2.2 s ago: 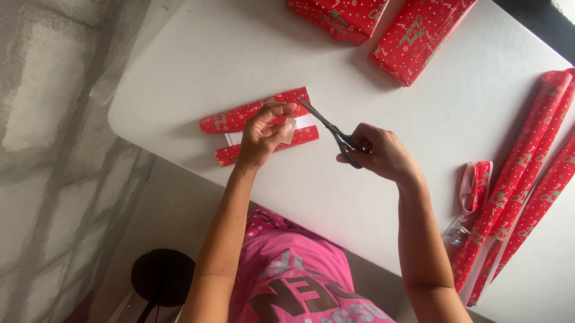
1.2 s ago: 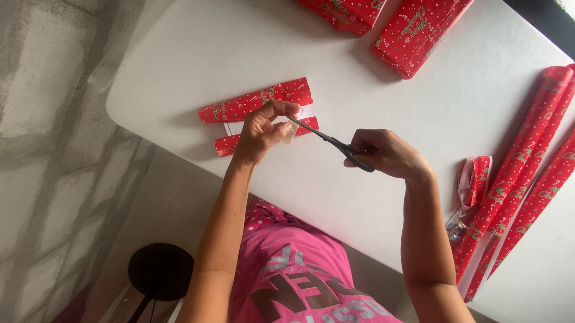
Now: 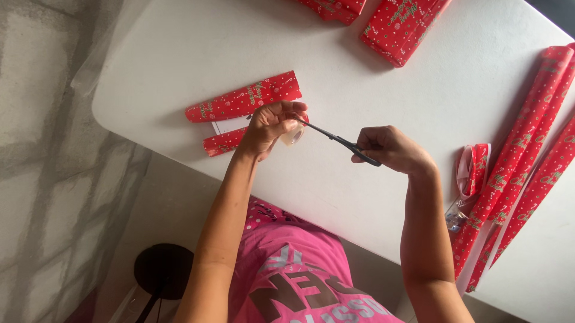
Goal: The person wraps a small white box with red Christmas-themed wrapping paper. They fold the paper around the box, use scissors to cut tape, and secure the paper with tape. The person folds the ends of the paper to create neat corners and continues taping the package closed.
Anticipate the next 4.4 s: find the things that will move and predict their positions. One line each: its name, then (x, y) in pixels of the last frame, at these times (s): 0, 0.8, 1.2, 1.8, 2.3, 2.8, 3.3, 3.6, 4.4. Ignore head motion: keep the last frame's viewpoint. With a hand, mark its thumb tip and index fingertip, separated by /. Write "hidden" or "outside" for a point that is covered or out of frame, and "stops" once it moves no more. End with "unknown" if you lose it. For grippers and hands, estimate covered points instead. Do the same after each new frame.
black-handled scissors: (340, 140) (342, 140) (341, 140) (340, 135) (354, 109) stops
roll of clear tape: (293, 133) (295, 139) (296, 143) (316, 141) (330, 128) (334, 127) (339, 126) (341, 126) hidden
left hand: (296, 125)/(304, 110) (300, 135)/(310, 114) (301, 139)/(310, 115) (321, 136)/(333, 105) (339, 125)/(341, 89) (351, 124)/(362, 95) (353, 123)/(358, 92) (356, 128)/(355, 93) (344, 142)/(327, 105)
right hand: (356, 157)/(368, 156) (351, 160)/(368, 160) (348, 159)/(366, 160) (343, 154)/(361, 157) (354, 130)/(364, 133) (355, 128)/(365, 131) (353, 128)/(365, 131) (357, 129)/(367, 130) (336, 113)/(335, 109)

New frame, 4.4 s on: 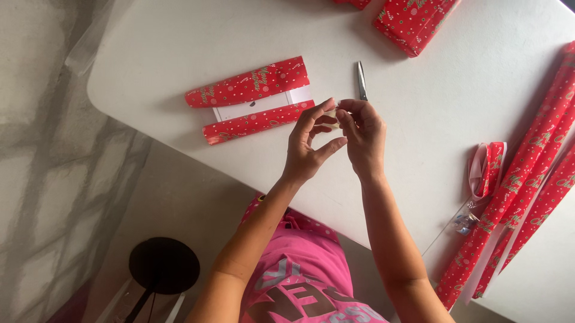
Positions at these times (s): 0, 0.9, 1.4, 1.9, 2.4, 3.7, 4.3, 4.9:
left hand: (346, 142)/(331, 101) (306, 145)/(286, 105) (283, 139)/(258, 111) (275, 144)/(276, 132) (273, 140)/(271, 123) (273, 138)/(269, 119) stops
right hand: (339, 111)/(339, 106) (311, 115)/(316, 117) (294, 118)/(299, 117) (282, 126)/(288, 123) (280, 124)/(282, 121) (272, 109)/(274, 105) (265, 103)/(262, 100) (260, 99)/(258, 97)

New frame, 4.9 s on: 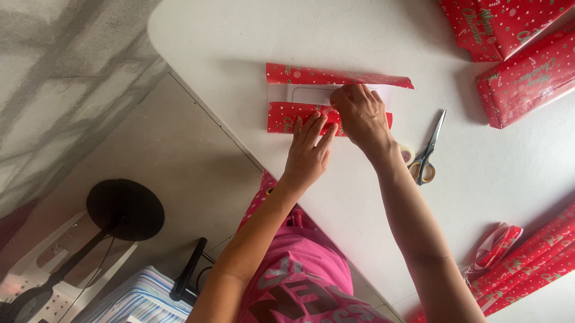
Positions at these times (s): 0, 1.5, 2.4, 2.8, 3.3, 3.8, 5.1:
red wrapping paper sheet around a small white box: (332, 100) (329, 102) (333, 101) (334, 103) (336, 104) (344, 103) (419, 140)
left hand: (328, 144)/(336, 124) (329, 141)/(335, 125) (322, 140)/(323, 120) (323, 140)/(322, 114) (321, 136)/(321, 109) (320, 136)/(319, 110) (393, 170)/(404, 156)
right hand: (337, 102)/(336, 99) (330, 104)/(336, 100) (330, 108)/(342, 94) (342, 104)/(343, 91) (341, 109)/(342, 95) (344, 116)/(352, 107) (413, 162)/(424, 157)

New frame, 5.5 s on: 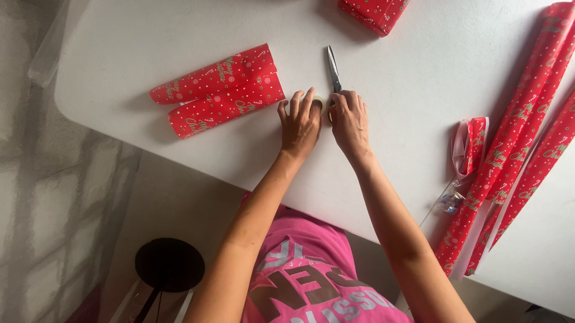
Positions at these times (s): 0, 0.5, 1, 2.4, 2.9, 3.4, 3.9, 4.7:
black-handled scissors: (337, 86) (337, 86) (337, 86) (337, 86) (337, 86) (337, 86) (321, 76) (322, 83)
roll of clear tape: (318, 105) (314, 105) (306, 105) (281, 117) (280, 123) (284, 119) (286, 117) (304, 116)
left hand: (318, 114)/(314, 112) (318, 117)/(313, 111) (310, 119)/(306, 110) (295, 116)/(284, 105) (297, 120)/(294, 105) (301, 119)/(302, 111) (304, 120)/(307, 110) (318, 117)/(321, 106)
right hand: (332, 107)/(333, 95) (333, 105)/(328, 93) (322, 102)/(320, 97) (298, 108)/(304, 105) (300, 110)/(304, 108) (305, 105)/(309, 109) (310, 102)/(314, 108) (329, 105)/(331, 94)

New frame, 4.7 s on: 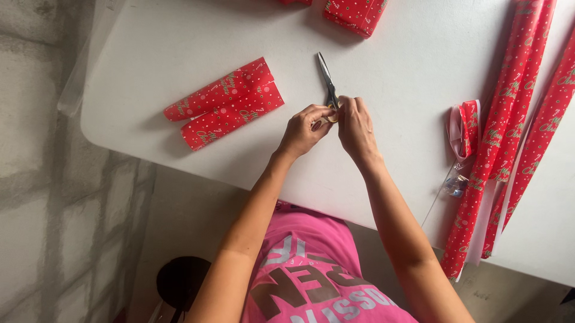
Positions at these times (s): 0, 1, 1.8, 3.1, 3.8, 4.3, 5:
black-handled scissors: (332, 91) (332, 94) (326, 104) (296, 114) (299, 119) (303, 121) (308, 117)
roll of clear tape: (318, 124) (320, 119) (308, 115) (245, 105) (255, 105) (263, 105) (267, 108)
left hand: (332, 124)/(333, 112) (331, 119)/(333, 107) (318, 114)/(321, 100) (255, 98)/(255, 81) (261, 105)/(263, 89) (264, 108)/(270, 90) (270, 112)/(274, 87)
right hand: (340, 110)/(341, 100) (334, 113)/(342, 111) (330, 117)/(339, 116) (312, 129)/(318, 126) (314, 129)/(317, 130) (316, 136)/(323, 137) (319, 134)/(326, 134)

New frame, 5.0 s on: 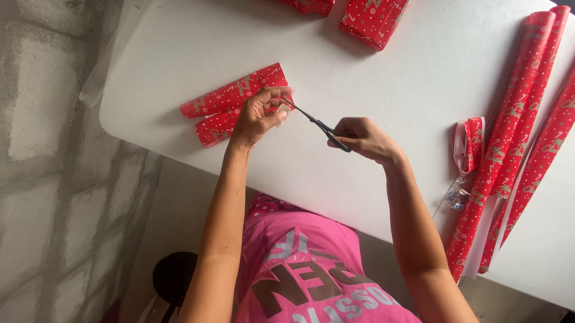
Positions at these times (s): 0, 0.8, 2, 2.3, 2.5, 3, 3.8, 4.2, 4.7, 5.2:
black-handled scissors: (320, 124) (342, 119) (362, 91) (363, 90) (363, 90) (364, 88) (361, 81) stops
roll of clear tape: (280, 111) (310, 105) hidden hidden hidden hidden (339, 97) stops
left hand: (283, 115)/(289, 92) (315, 108)/(323, 86) (344, 110)/(362, 79) (345, 110)/(362, 81) (345, 112)/(361, 82) (347, 113)/(361, 82) (355, 117)/(353, 75) (344, 119)/(334, 76) (323, 121)/(309, 82) (309, 122)/(292, 88)
right hand: (329, 141)/(335, 141) (348, 138)/(354, 140) (356, 113)/(370, 111) (358, 112)/(372, 108) (360, 112)/(372, 108) (360, 112)/(373, 107) (360, 93)/(371, 94) (338, 79)/(334, 80) (312, 85)/(312, 88) (300, 93)/(299, 95)

